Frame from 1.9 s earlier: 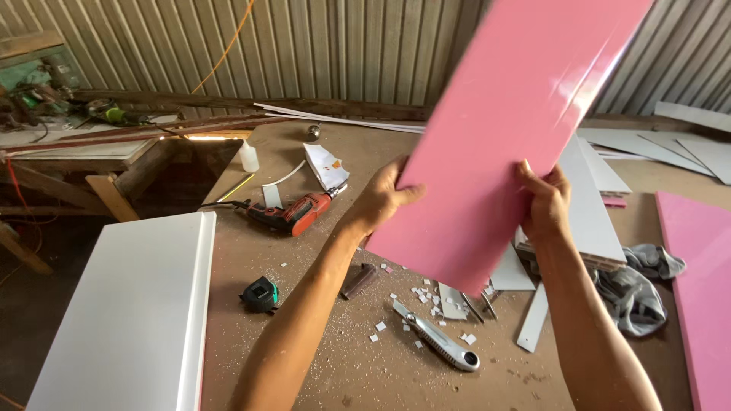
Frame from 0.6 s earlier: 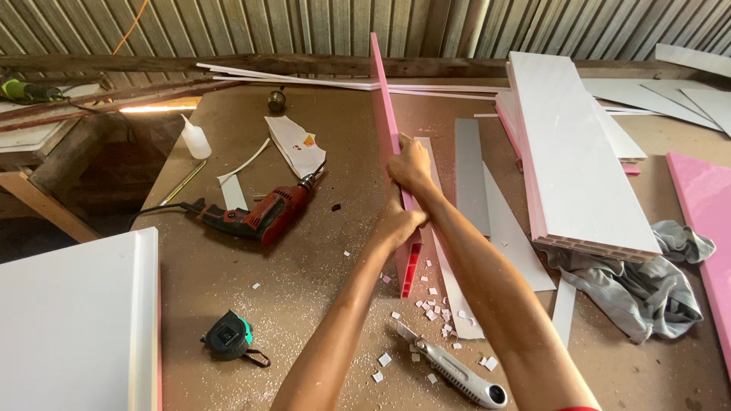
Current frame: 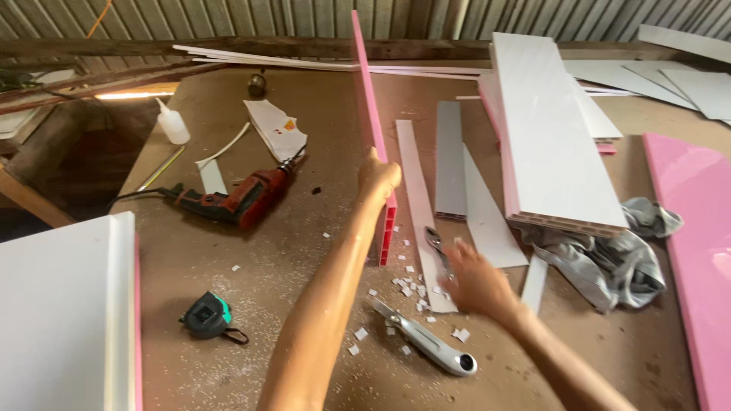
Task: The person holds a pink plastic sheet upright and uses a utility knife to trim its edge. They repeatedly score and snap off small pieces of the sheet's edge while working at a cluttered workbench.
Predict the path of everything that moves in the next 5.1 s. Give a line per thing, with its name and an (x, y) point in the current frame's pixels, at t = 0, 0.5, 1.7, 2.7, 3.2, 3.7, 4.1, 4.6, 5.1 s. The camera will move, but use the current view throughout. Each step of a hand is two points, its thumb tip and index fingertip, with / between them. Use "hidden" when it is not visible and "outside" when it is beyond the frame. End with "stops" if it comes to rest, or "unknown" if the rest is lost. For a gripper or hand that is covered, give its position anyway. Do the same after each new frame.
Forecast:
metal pliers: (441, 256) (449, 256) (420, 260) (413, 250) (425, 218) (412, 249) (419, 227) (409, 249) hidden
left hand: (389, 176)/(372, 149) (404, 184)/(392, 171) (402, 172)/(394, 166) (408, 171)/(389, 165) (413, 171)/(394, 167) (402, 171)/(393, 167) (402, 168)/(392, 164) (401, 172)/(394, 171) (401, 177)/(388, 171)
right hand: (439, 281)/(441, 251) (466, 272)/(461, 290) (419, 290)/(412, 271) (408, 282)/(408, 286) (435, 230)/(442, 257) (418, 288)/(415, 296) (432, 261)/(438, 285) (408, 284)/(411, 295) (431, 221)/(443, 233)

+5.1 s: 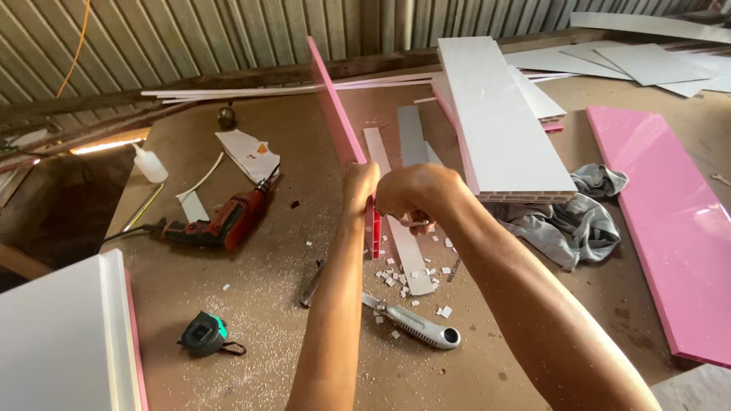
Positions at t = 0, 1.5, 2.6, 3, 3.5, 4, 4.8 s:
metal pliers: hidden (428, 272) (394, 256) (392, 250) (390, 250) (399, 263) (447, 273)
silver utility knife: (415, 323) (415, 323) (415, 323) (415, 323) (415, 323) (415, 323) (407, 310)
right hand: (394, 209)/(407, 218) (442, 287)/(449, 311) (400, 282)/(387, 268) (394, 272)/(387, 255) (392, 273)/(386, 265) (405, 288)/(397, 275) (379, 332)/(401, 291)

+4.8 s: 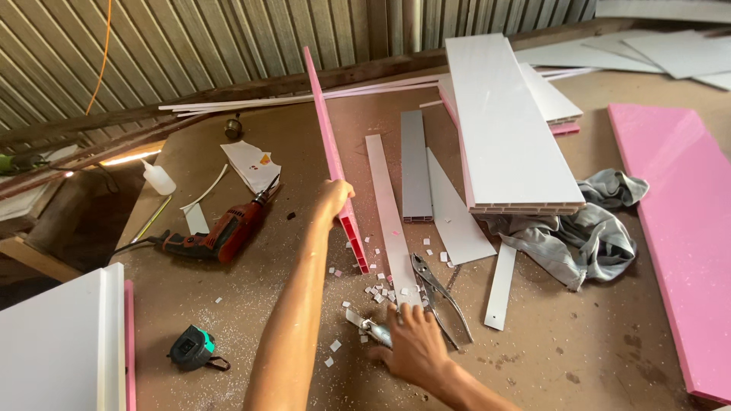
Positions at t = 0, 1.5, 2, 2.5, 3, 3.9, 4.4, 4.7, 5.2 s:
pink hollow plastic panel: (332, 162) (338, 157) (338, 159) (341, 160) (340, 158) (343, 156) stops
silver utility knife: (379, 333) (376, 280) (372, 281) (368, 284) (364, 283) (356, 277) (368, 260) (372, 254) (374, 270)
left hand: (351, 199)/(350, 195) (351, 162)/(348, 187) (352, 163)/(352, 186) (359, 165)/(353, 184) (354, 166)/(348, 183) (356, 166)/(350, 178) (364, 164)/(357, 181) stops
right hand: (365, 351)/(391, 308) (361, 245)/(357, 225) (364, 242)/(360, 224) (368, 242)/(361, 227) (366, 242)/(360, 228) (368, 240)/(362, 231) (371, 242)/(368, 226) (364, 246)/(367, 221) (377, 243)/(369, 225)

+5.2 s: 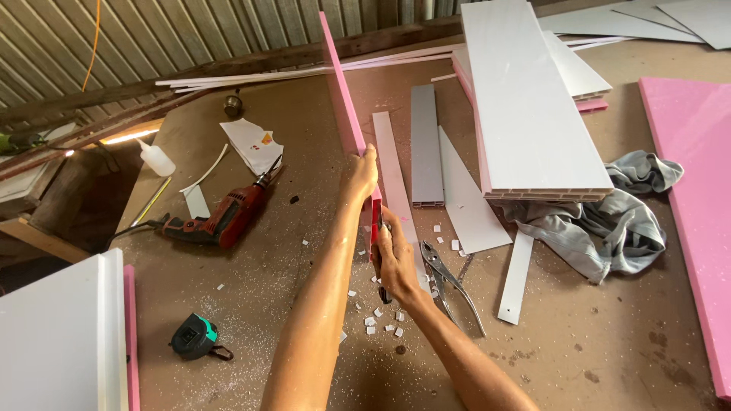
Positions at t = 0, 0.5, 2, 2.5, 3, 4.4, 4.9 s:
pink hollow plastic panel: (353, 135) (350, 133) (337, 135) (328, 136) (340, 137) stops
silver utility knife: (380, 263) (401, 267) (383, 266) (378, 265) (375, 271) (376, 261) (373, 247)
left hand: (371, 144)/(360, 159) (385, 163)/(366, 162) (380, 165)/(361, 161) (367, 167)/(352, 163) (369, 168)/(355, 163) stops
right hand: (383, 229)/(375, 208) (396, 229)/(390, 213) (384, 226)/(382, 212) (375, 230)/(368, 215) (370, 232)/(366, 213) stops

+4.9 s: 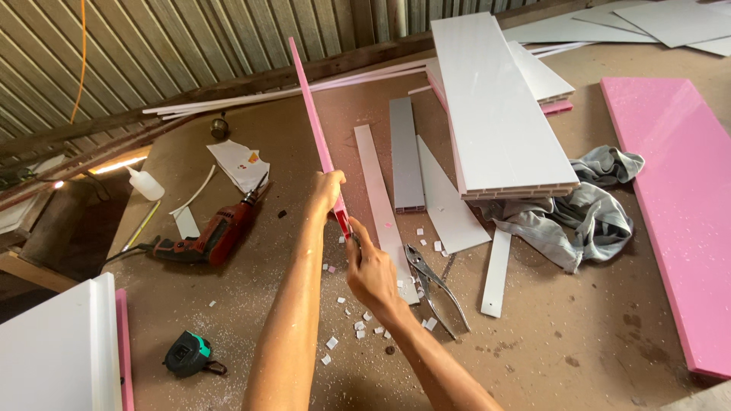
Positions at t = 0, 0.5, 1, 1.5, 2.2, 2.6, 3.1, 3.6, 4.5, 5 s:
silver utility knife: (355, 253) (361, 278) (362, 275) (350, 251) (365, 271) (362, 268) (362, 276) (366, 275) (368, 269) (372, 276)
left hand: (351, 184)/(337, 184) (350, 185)/(337, 187) (357, 184)/(344, 185) (358, 180)/(348, 185) (348, 173)/(338, 175) (354, 171)/(346, 170) (348, 172)/(336, 172) (348, 173)/(334, 174) (357, 170)/(342, 171) (351, 181)/(342, 180)
right hand: (351, 243)/(348, 222) (349, 243)/(345, 219) (354, 238)/(351, 217) (349, 244)/(347, 223) (354, 234)/(352, 219) (356, 227)/(354, 216) (354, 230)/(353, 218) (353, 231)/(351, 220) (360, 230)/(358, 217) (363, 243)/(356, 225)

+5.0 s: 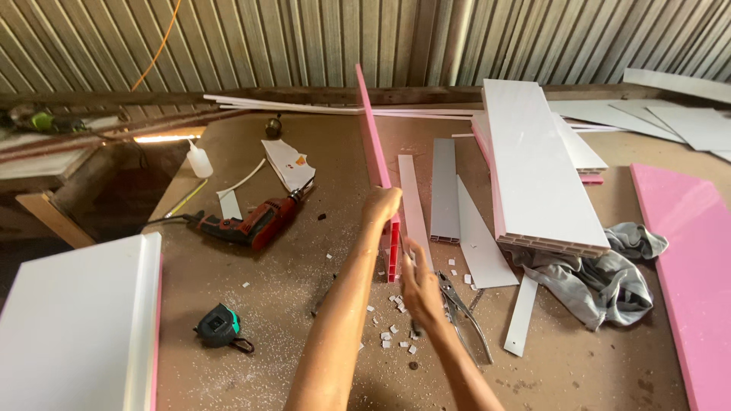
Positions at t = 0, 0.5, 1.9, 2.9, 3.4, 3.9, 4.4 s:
pink hollow plastic panel: (380, 171) (367, 174) (367, 181) (367, 176) (363, 173) stops
metal pliers: (459, 308) (459, 308) (459, 308) (459, 308) (462, 305) (473, 295) (409, 296)
silver utility knife: (412, 291) (449, 308) (427, 306) stops
left hand: (403, 202)/(390, 200) (350, 193)/(348, 191) (385, 187)/(378, 194) (383, 216)/(364, 191) (381, 207)/(376, 195) (381, 205)/(372, 192) (380, 210)/(374, 201)
right hand: (407, 259)/(402, 243) (435, 296)/(431, 277) (362, 237)/(375, 196) (439, 335)/(461, 320) (462, 340)/(475, 318) (486, 312)/(471, 320) (405, 305)/(391, 302)

